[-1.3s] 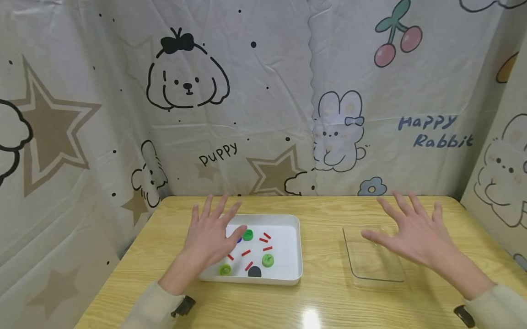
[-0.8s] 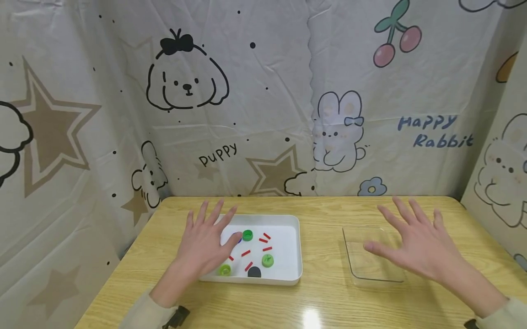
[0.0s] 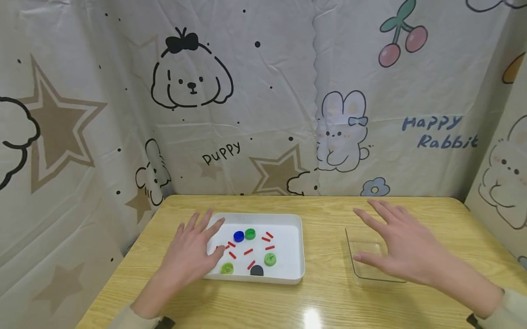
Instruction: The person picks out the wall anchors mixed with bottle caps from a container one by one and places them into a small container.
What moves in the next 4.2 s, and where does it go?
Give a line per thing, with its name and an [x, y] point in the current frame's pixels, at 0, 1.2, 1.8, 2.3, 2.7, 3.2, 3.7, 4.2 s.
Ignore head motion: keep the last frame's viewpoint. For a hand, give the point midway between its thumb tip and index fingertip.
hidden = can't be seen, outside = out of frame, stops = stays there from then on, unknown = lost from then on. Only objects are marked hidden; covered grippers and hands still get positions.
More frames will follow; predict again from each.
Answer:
left hand: [224, 230] [206, 237] stops
right hand: [351, 230] [287, 238] [277, 239] [271, 242] stops

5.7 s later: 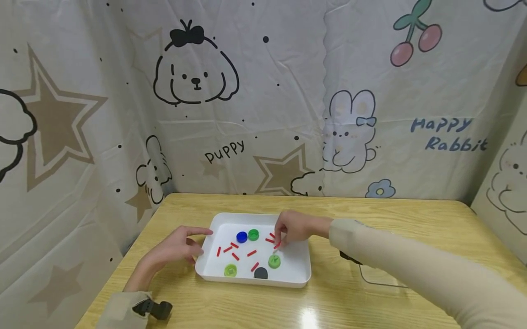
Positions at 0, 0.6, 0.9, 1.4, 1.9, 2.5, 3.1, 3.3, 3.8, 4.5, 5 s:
red wall anchor: [278, 245] [287, 233] [300, 231] [327, 226] [357, 229] [368, 240] [369, 244] [369, 245] [366, 254] stops
right hand: [280, 242] [291, 232] [302, 230] [328, 226] [358, 228] [368, 238] [368, 242] [368, 244] [367, 244] [346, 239] [315, 235]

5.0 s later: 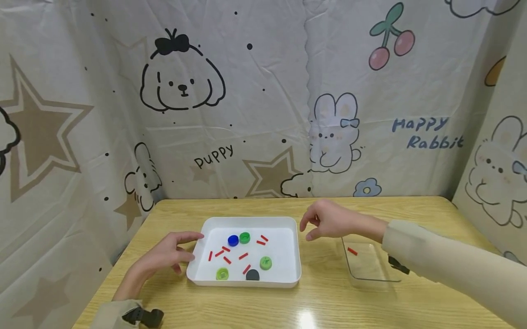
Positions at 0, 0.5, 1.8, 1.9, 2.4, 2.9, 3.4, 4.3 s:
right hand: [304, 234] [282, 233] [264, 234] stops

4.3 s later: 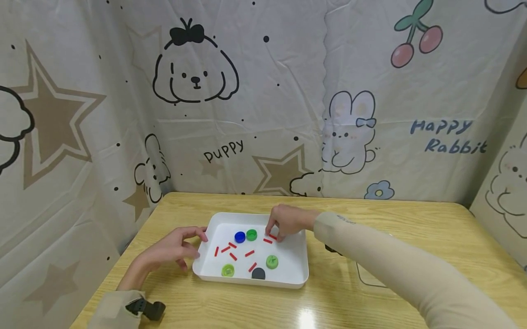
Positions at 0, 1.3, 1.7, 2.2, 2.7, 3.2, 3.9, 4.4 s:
red wall anchor: [273, 237] [277, 230] [282, 226] [297, 225] [316, 226] [337, 229] [366, 238] [369, 244]
right hand: [271, 236] [276, 230] [280, 227] [295, 226] [314, 227] [333, 228] [363, 235] [364, 242]

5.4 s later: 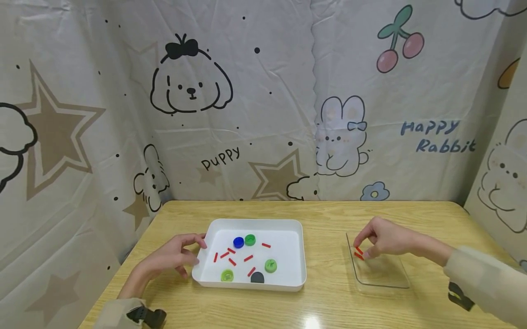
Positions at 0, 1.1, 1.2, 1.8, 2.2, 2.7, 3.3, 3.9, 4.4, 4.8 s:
right hand: [355, 252] [352, 237] [349, 236] [322, 234] [305, 232] [284, 233] [272, 237] [270, 243] [268, 244] [265, 245]

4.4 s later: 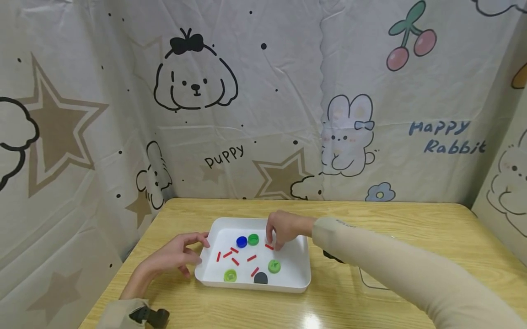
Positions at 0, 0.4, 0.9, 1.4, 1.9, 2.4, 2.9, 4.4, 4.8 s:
red wall anchor: [269, 247] [269, 247] [269, 247] [269, 247] [268, 246] [270, 242] [275, 240] [323, 249] [340, 250]
right hand: [272, 244] [268, 245] [267, 246] [267, 246] [266, 245] [269, 240] [273, 239] [321, 249] [336, 248]

